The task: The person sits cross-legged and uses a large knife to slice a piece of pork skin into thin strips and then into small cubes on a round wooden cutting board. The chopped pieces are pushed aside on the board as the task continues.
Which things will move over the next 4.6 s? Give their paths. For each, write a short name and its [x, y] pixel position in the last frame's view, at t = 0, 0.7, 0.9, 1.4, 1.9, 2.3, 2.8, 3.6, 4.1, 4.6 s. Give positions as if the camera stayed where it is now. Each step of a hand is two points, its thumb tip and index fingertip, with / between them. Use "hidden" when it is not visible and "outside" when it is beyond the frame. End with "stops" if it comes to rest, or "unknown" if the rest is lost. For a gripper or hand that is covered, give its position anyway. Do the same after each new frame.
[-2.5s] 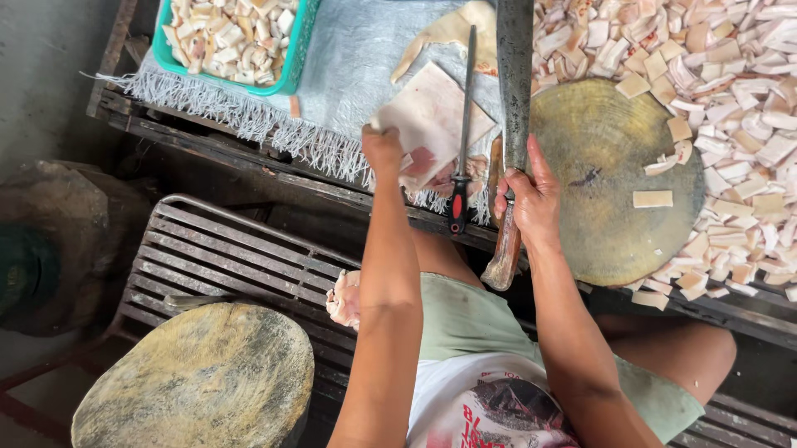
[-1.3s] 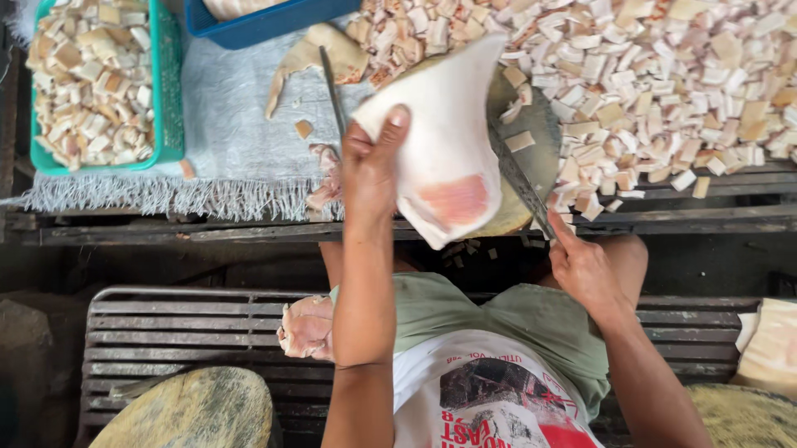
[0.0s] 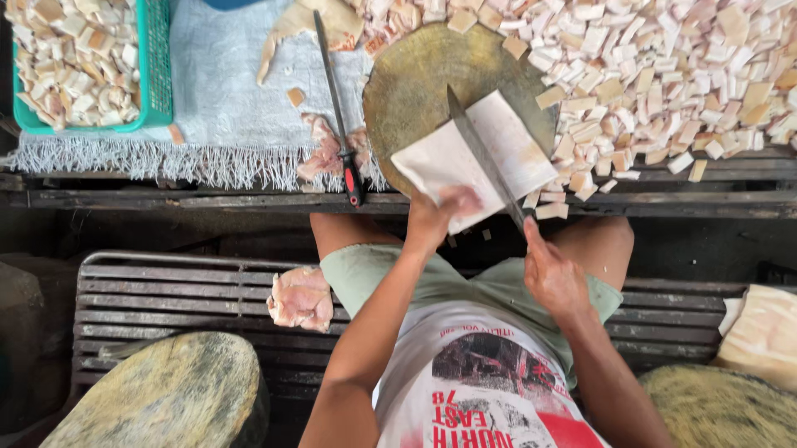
large knife: [493, 174] [492, 167] [501, 142] [498, 167] [508, 174] [516, 179] [483, 160] [501, 166] [521, 148] [502, 140]
pork skin with pink patch: [473, 159] [474, 148] [494, 124] [479, 140] [481, 127] [476, 142] [474, 162] [411, 186] [462, 167] [459, 172]
left hand: [462, 200]/[459, 184] [462, 182]/[452, 165] [470, 156]/[452, 138] [464, 176]/[468, 162] [461, 169]/[453, 148] [447, 182]/[446, 170] [463, 208]/[457, 189] [410, 209]/[405, 173] [433, 170]/[429, 153] [429, 175]/[425, 161]
right hand: [530, 251]/[529, 216] [536, 252]/[534, 215] [537, 228]/[537, 191] [537, 254]/[536, 213] [565, 252]/[564, 231] [557, 265]/[560, 226] [529, 237]/[526, 201] [548, 242]/[543, 207] [552, 237]/[556, 192] [545, 233]/[550, 194]

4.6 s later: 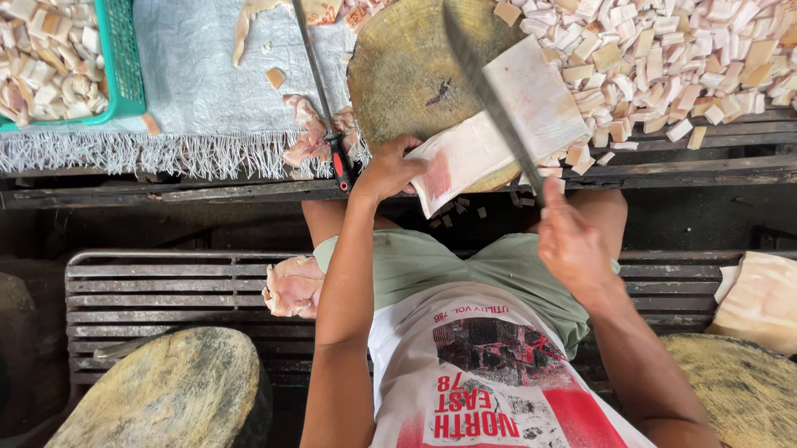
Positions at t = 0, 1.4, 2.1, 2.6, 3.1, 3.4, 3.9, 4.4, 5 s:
large knife: [504, 124] [696, 147] [501, 122] [548, 109] [469, 144] [488, 116] [588, 104] [467, 154] [566, 135]
pork skin with pink patch: [458, 159] [459, 156] [456, 161] [454, 158] [450, 165] [459, 153] [454, 153] [466, 161] [488, 158]
left hand: [427, 163]/[422, 148] [419, 161]/[415, 154] [427, 157]/[415, 149] [422, 156]/[415, 157] [429, 154]/[419, 150] [435, 146]/[422, 139] [411, 158]/[392, 156] [463, 172]/[441, 148] [461, 180]/[517, 130]
right hand: [550, 220]/[556, 180] [611, 227]/[661, 220] [534, 222]/[540, 184] [565, 216]/[587, 192] [519, 218]/[516, 182] [527, 213]/[531, 178] [574, 220]/[610, 194] [521, 227]/[513, 191] [561, 203]/[580, 163]

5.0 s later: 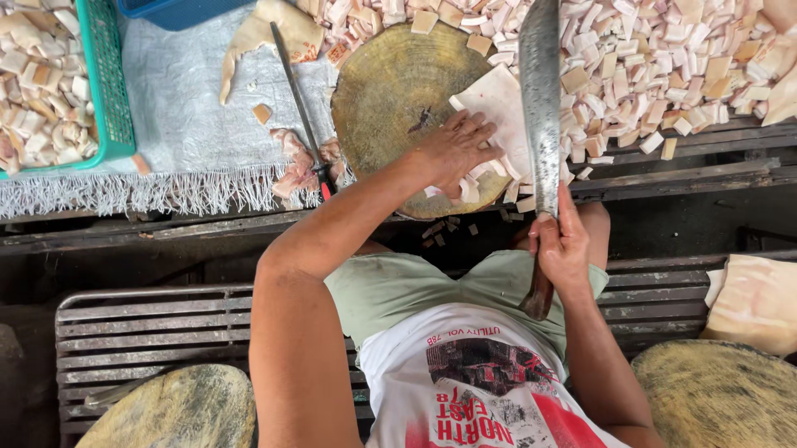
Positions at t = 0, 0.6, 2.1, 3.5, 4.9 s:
large knife: [544, 156] [512, 127] [531, 158] [504, 155] [556, 132]
pork skin with pink patch: [473, 179] [468, 169] [390, 98] stops
plain pork skin piece: [501, 112] [501, 112] [459, 176] [454, 184] [452, 184]
left hand: [449, 202]/[498, 152] [449, 187]/[476, 159] [439, 199]/[419, 183] [441, 212]/[419, 189] [435, 198]/[424, 194]
right hand: [545, 219]/[559, 180] [513, 183]/[525, 145] [552, 233]/[560, 195] [544, 238]/[544, 196] [584, 237]/[608, 203]

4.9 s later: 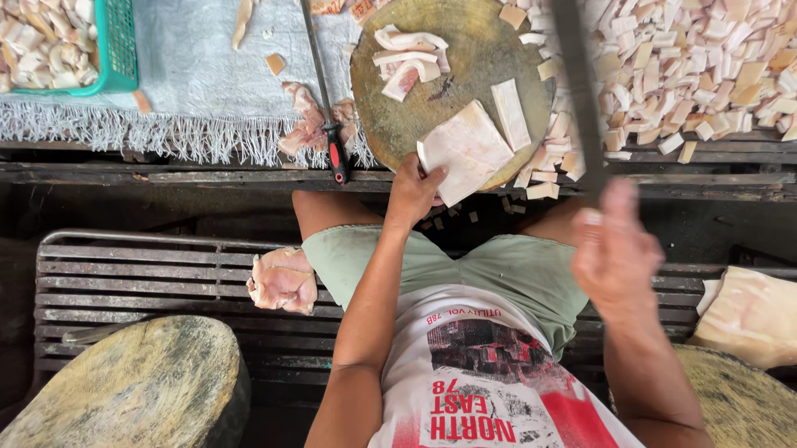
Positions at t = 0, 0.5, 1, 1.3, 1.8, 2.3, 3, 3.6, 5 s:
large knife: [583, 106] [505, 146] [502, 146] [532, 108] [522, 128] [468, 132] [475, 147] [543, 107] [455, 145]
plain pork skin piece: [466, 152] [450, 175] [445, 139] [459, 81] [470, 159] [439, 164] [449, 165] [448, 168] [450, 152]
pork skin strip: [511, 115] [511, 115] [511, 115] [556, 67] [545, 65] stops
pork skin strip: hidden [502, 137] [502, 137] [546, 90] [525, 98] stops
left hand: [444, 168]/[432, 164] [440, 176]/[430, 169] [432, 146]/[433, 140] [443, 82]/[441, 74] [444, 152]/[432, 137] [412, 155]/[402, 150] [440, 163]/[427, 147] [434, 165]/[422, 155] [437, 164]/[408, 127]
right hand: [595, 220]/[627, 185] [546, 232]/[547, 191] [537, 237]/[541, 193] [555, 198]/[561, 159] [550, 226]/[555, 184] [528, 222]/[528, 187] [522, 223]/[518, 185] [563, 218]/[585, 209] [505, 233]/[500, 194]

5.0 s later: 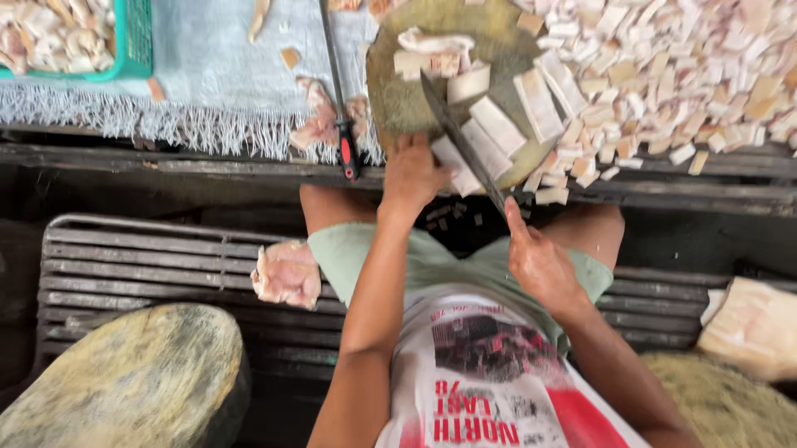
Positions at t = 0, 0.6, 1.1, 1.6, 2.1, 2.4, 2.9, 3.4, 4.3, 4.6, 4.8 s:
large knife: [470, 152] [580, 142] [577, 146] [612, 106] [656, 147] [624, 149] [596, 166] [590, 136] [669, 127] [569, 139] [640, 137]
plain pork skin piece: [468, 157] [518, 157] [499, 132] [491, 47] stops
pork skin strip: [562, 83] [562, 83] [562, 83] hidden hidden hidden hidden [533, 156] [534, 157] [527, 157] [525, 155]
pork skin strip: [538, 105] [538, 105] [538, 105] [554, 125] [558, 130] [506, 70] [451, 44] stops
left hand: [451, 169]/[424, 131] [476, 183]/[536, 130] [482, 159]/[498, 136] [532, 97]/[591, 80] [553, 117]/[574, 109] [506, 76]/[528, 32] [456, 67]/[447, 19] [520, 171]/[531, 139] [510, 173]/[509, 151] [508, 172]/[504, 157] [508, 170]/[503, 157]
right hand: [515, 241]/[512, 202] [573, 206]/[595, 165] [568, 201]/[590, 165] [590, 168]/[620, 128] [626, 199]/[656, 167] [601, 207]/[630, 173] [584, 218]/[605, 181] [590, 226]/[613, 182] [629, 236]/[675, 210] [581, 234]/[597, 192] [617, 227]/[652, 188]

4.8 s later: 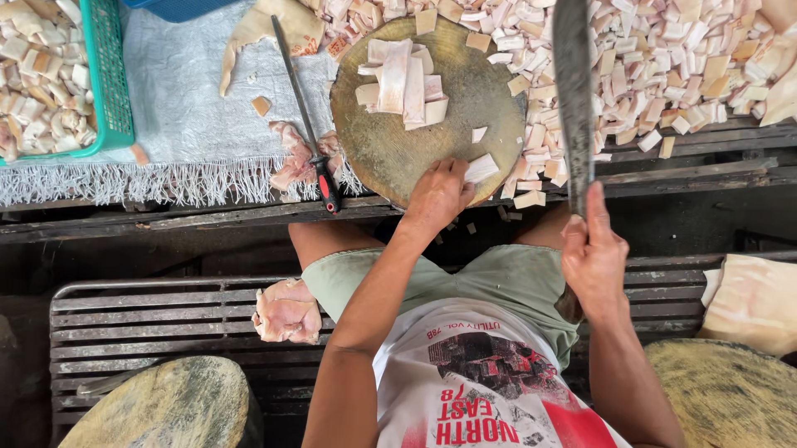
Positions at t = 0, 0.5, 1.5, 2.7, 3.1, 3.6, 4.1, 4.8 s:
large knife: [578, 137] [505, 155] [511, 165] [469, 114] [495, 109] [532, 112] [503, 118] [569, 126]
pork skin strip: [395, 76] [395, 76] [395, 76] [395, 76] [381, 58] [442, 121] [451, 167] [448, 175]
left hand: [468, 185]/[462, 173] [462, 190]/[454, 176] [426, 187]/[422, 180] [396, 132]/[379, 107] [406, 101]/[385, 72] [431, 143]/[425, 122] [446, 195]/[439, 157] [442, 193]/[432, 174]
right hand: [576, 223]/[598, 183] [547, 247]/[546, 208] [571, 240]/[563, 200] [479, 154]/[487, 114] [503, 164]/[514, 123] [535, 183]/[549, 138] [547, 216]/[551, 182] [567, 222]/[584, 197]

